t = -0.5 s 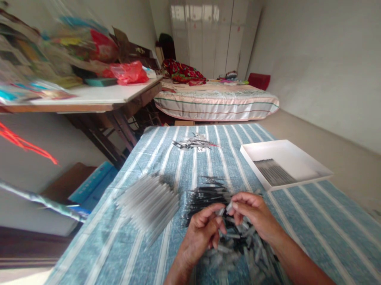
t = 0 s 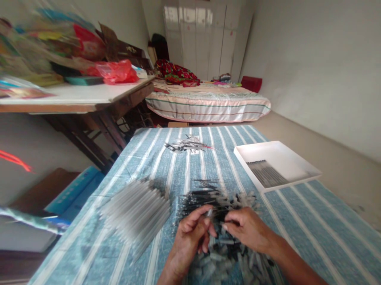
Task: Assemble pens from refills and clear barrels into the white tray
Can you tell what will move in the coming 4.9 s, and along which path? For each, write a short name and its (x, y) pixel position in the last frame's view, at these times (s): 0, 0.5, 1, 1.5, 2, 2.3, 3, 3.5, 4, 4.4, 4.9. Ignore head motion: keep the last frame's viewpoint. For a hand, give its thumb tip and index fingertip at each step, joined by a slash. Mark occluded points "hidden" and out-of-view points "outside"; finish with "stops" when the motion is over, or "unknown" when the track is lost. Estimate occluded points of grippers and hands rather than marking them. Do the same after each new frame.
black pen refill: hidden hidden hidden hidden hidden hidden hidden (212, 188) (224, 197) (227, 200) (228, 205)
left hand: (211, 216)/(213, 208) (208, 215)/(211, 208) (206, 213)/(207, 205) (206, 213)/(207, 206) (206, 215)/(207, 207) (205, 215)/(207, 209) (206, 214)/(208, 216) (207, 216)/(210, 219) (204, 216)/(206, 205) (206, 216)/(209, 206) (215, 227)/(218, 217)
right hand: (227, 225)/(229, 234) (242, 202)/(244, 208) (242, 206)/(241, 208) (242, 209)/(241, 211) (243, 210)/(243, 212) (240, 205)/(240, 209) (226, 192)/(224, 194) (226, 191)/(227, 195) (240, 196)/(239, 202) (247, 197)/(244, 202) (247, 193)/(248, 198)

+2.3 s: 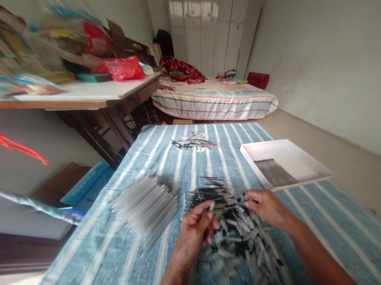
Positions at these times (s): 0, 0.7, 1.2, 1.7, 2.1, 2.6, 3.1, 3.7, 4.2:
clear pen barrel: (211, 209) (211, 209) (211, 210) (210, 209) (211, 210) (218, 218) (222, 222) (218, 215) (222, 216)
black pen refill: hidden hidden (218, 185) (230, 194) (233, 197) (235, 202) (230, 214) hidden hidden
left hand: (213, 211)/(214, 205) (214, 210)/(215, 212) (215, 212)/(217, 215) (212, 212)/(213, 202) (214, 212)/(216, 203) (223, 223)/(225, 213) (226, 227)/(229, 217) (218, 219)/(223, 207) (222, 221)/(227, 211)
right hand: (247, 203)/(247, 207) (232, 189)/(230, 191) (233, 188)/(233, 192) (248, 194)/(246, 200) (255, 195)/(252, 200) (255, 191)/(256, 196) (242, 210)/(243, 213) (233, 223)/(236, 227) (238, 213)/(239, 219)

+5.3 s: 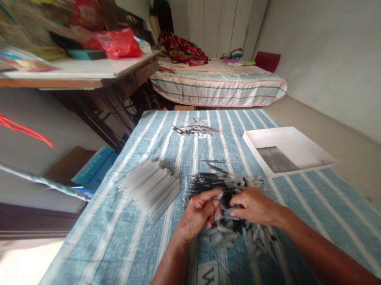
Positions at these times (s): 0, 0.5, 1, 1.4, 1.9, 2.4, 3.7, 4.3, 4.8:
clear pen barrel: (218, 197) (219, 198) (218, 197) (217, 197) (222, 202) (224, 205) (223, 208) stops
small pen tip: hidden hidden (225, 197) (222, 195) (228, 198) (227, 202) (227, 206) hidden hidden
left hand: (220, 201)/(223, 194) (221, 202)/(224, 196) (222, 202)/(227, 204) (221, 201)/(226, 206) (225, 205)/(231, 209) (227, 208)/(231, 217) (226, 210)/(224, 223) stops
right hand: (232, 210)/(236, 214) (230, 198)/(230, 203) (224, 200)/(226, 202) (222, 197)/(221, 201) (228, 194)/(228, 200) (227, 200)/(228, 206) (228, 205)/(228, 206) (227, 204)/(235, 211) (225, 203)/(232, 210)

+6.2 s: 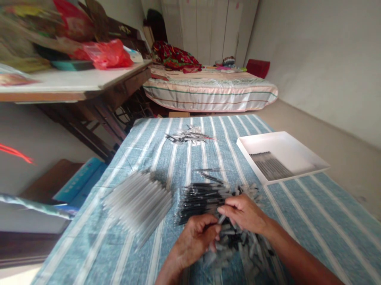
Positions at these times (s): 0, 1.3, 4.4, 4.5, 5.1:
clear pen barrel: (220, 221) (196, 213) hidden hidden hidden
small pen tip: (224, 216) (212, 231) hidden hidden hidden
left hand: (223, 226)/(219, 240) (198, 205)/(195, 207) (211, 210)/(210, 211) (210, 209)/(208, 210) (204, 209)/(206, 210)
right hand: (219, 208)/(235, 220) (221, 238)/(226, 242) unknown

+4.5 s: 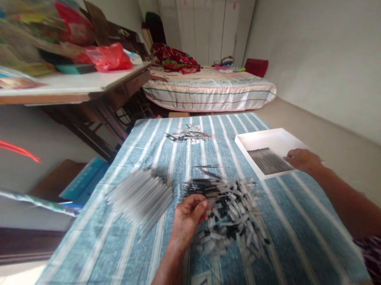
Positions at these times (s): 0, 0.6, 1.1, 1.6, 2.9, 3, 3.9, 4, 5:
left hand: (207, 201)/(206, 202) (203, 202)/(205, 203) (194, 197)/(196, 199) (186, 195)/(188, 196) (190, 196)/(188, 195) (189, 196)/(187, 196) (185, 196)/(181, 199) (185, 196)/(181, 200) (187, 197)/(185, 201)

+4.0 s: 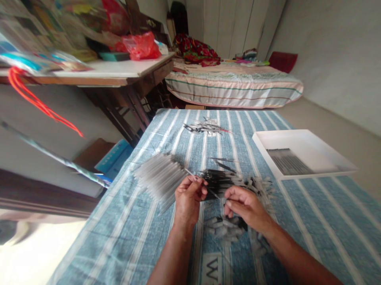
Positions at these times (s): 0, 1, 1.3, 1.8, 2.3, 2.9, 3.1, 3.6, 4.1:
black pen refill: (205, 186) (206, 185) (215, 187) (226, 189) (232, 187) (246, 170) (255, 165) (247, 170) hidden
clear pen barrel: hidden hidden hidden hidden hidden (220, 187) (229, 187) (232, 185) (227, 186)
left hand: (203, 179)/(199, 183) (204, 181)/(202, 184) (221, 191)/(218, 196) (181, 196)/(185, 197) (178, 197)/(185, 198) (218, 193)/(221, 198) (225, 193)/(228, 197) (231, 191)/(231, 193) (228, 191)/(226, 191)
right hand: (228, 202)/(227, 201) (224, 201)/(226, 207) (218, 199)/(222, 208) (225, 201)/(229, 209) (230, 195)/(233, 203) (246, 171)/(244, 177) (248, 170)/(246, 176) (239, 178)/(239, 185) (247, 176)/(248, 184)

